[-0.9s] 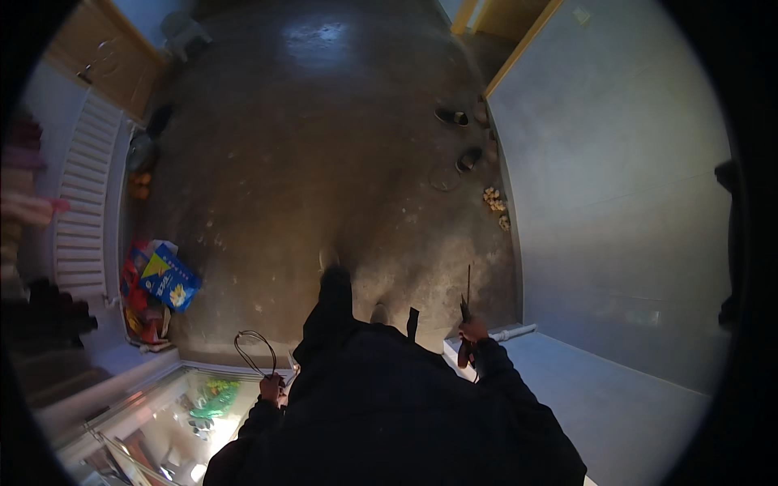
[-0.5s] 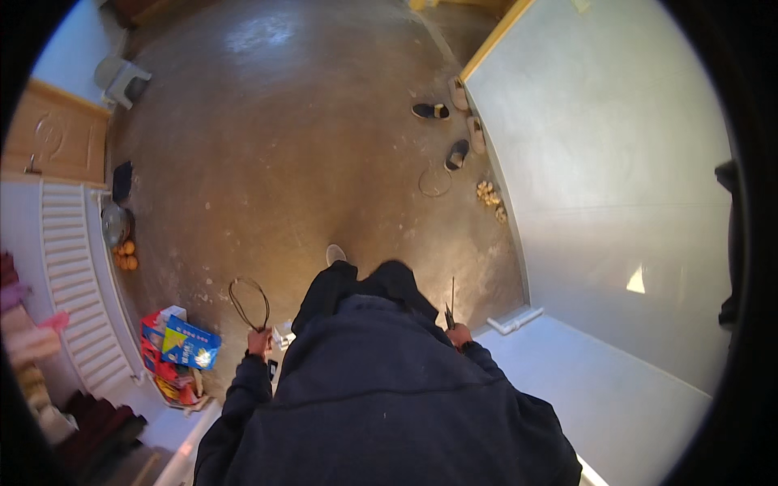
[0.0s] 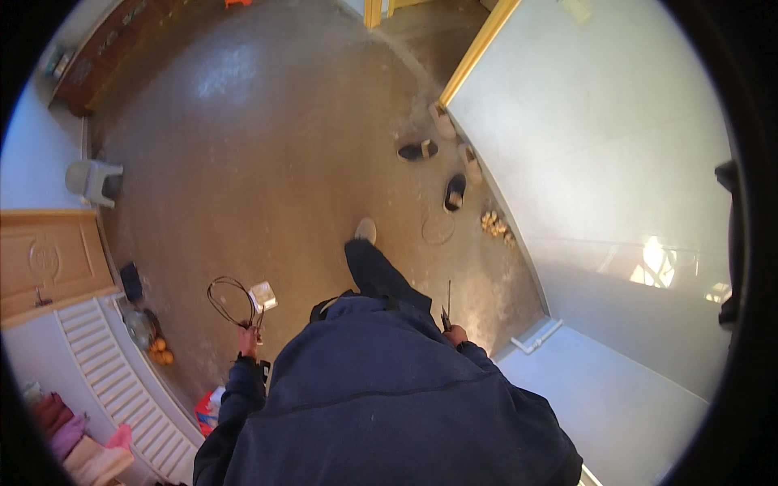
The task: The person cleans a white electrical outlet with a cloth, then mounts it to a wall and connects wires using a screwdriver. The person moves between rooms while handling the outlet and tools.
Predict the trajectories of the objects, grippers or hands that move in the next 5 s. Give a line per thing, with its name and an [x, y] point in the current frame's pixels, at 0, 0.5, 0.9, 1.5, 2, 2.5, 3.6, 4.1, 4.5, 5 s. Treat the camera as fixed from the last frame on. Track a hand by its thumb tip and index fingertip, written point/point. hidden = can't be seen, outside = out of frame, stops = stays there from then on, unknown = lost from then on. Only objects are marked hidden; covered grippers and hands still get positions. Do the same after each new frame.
white outlet with coiled black wire: [247, 301] [246, 197] [280, 89] outside outside outside outside [572, 11] [589, 33] [604, 56]
screwdriver and pliers: [447, 318] [448, 198] [437, 153] [445, 79] [470, 44] [519, 2] [579, 45] [572, 62] [554, 67] [566, 53]
left hand: [255, 325]/[253, 326] [239, 206]/[244, 213] [271, 97]/[272, 105] outside outside outside outside [573, 10]/[569, 10] [589, 32]/[585, 31] [606, 57]/[602, 55]
right hand: [440, 334]/[444, 334] [442, 208]/[445, 212] [429, 160]/[433, 166] [435, 78]/[438, 88] [461, 41]/[462, 48] outside/[515, 2] [579, 43]/[576, 44] [573, 60]/[569, 61] [559, 67]/[554, 69] [570, 57]/[569, 57]

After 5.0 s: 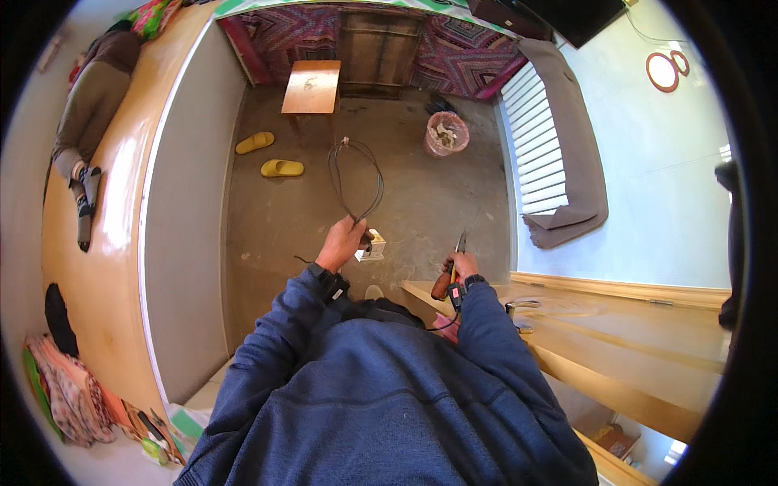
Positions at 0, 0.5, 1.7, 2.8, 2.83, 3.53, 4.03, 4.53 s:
white outlet with coiled black wire: [365, 225] [387, 177] [471, 92] [489, 117] [488, 118] [480, 124] [460, 99] [444, 71]
screwdriver and pliers: [455, 265] [417, 184] [482, 107] [490, 122] [489, 123] [486, 130] [469, 105] [452, 81]
pink patterned curtain: [462, 58] [462, 58] [462, 58] [462, 58] [462, 58] [430, 51] [418, 26] [406, 22]
left hand: [362, 219]/[365, 229] [390, 148]/[387, 157] [474, 90]/[477, 98] [432, 88]/[433, 92] [433, 90]/[433, 94] [430, 80]/[436, 82] [464, 42]/[471, 43] [462, 36]/[470, 38]
right hand: [447, 254]/[446, 256] [408, 180]/[404, 178] [478, 100]/[477, 103] [486, 121]/[491, 126] [485, 122]/[490, 126] [482, 130]/[486, 132] [467, 108]/[470, 108] [450, 81]/[452, 83]

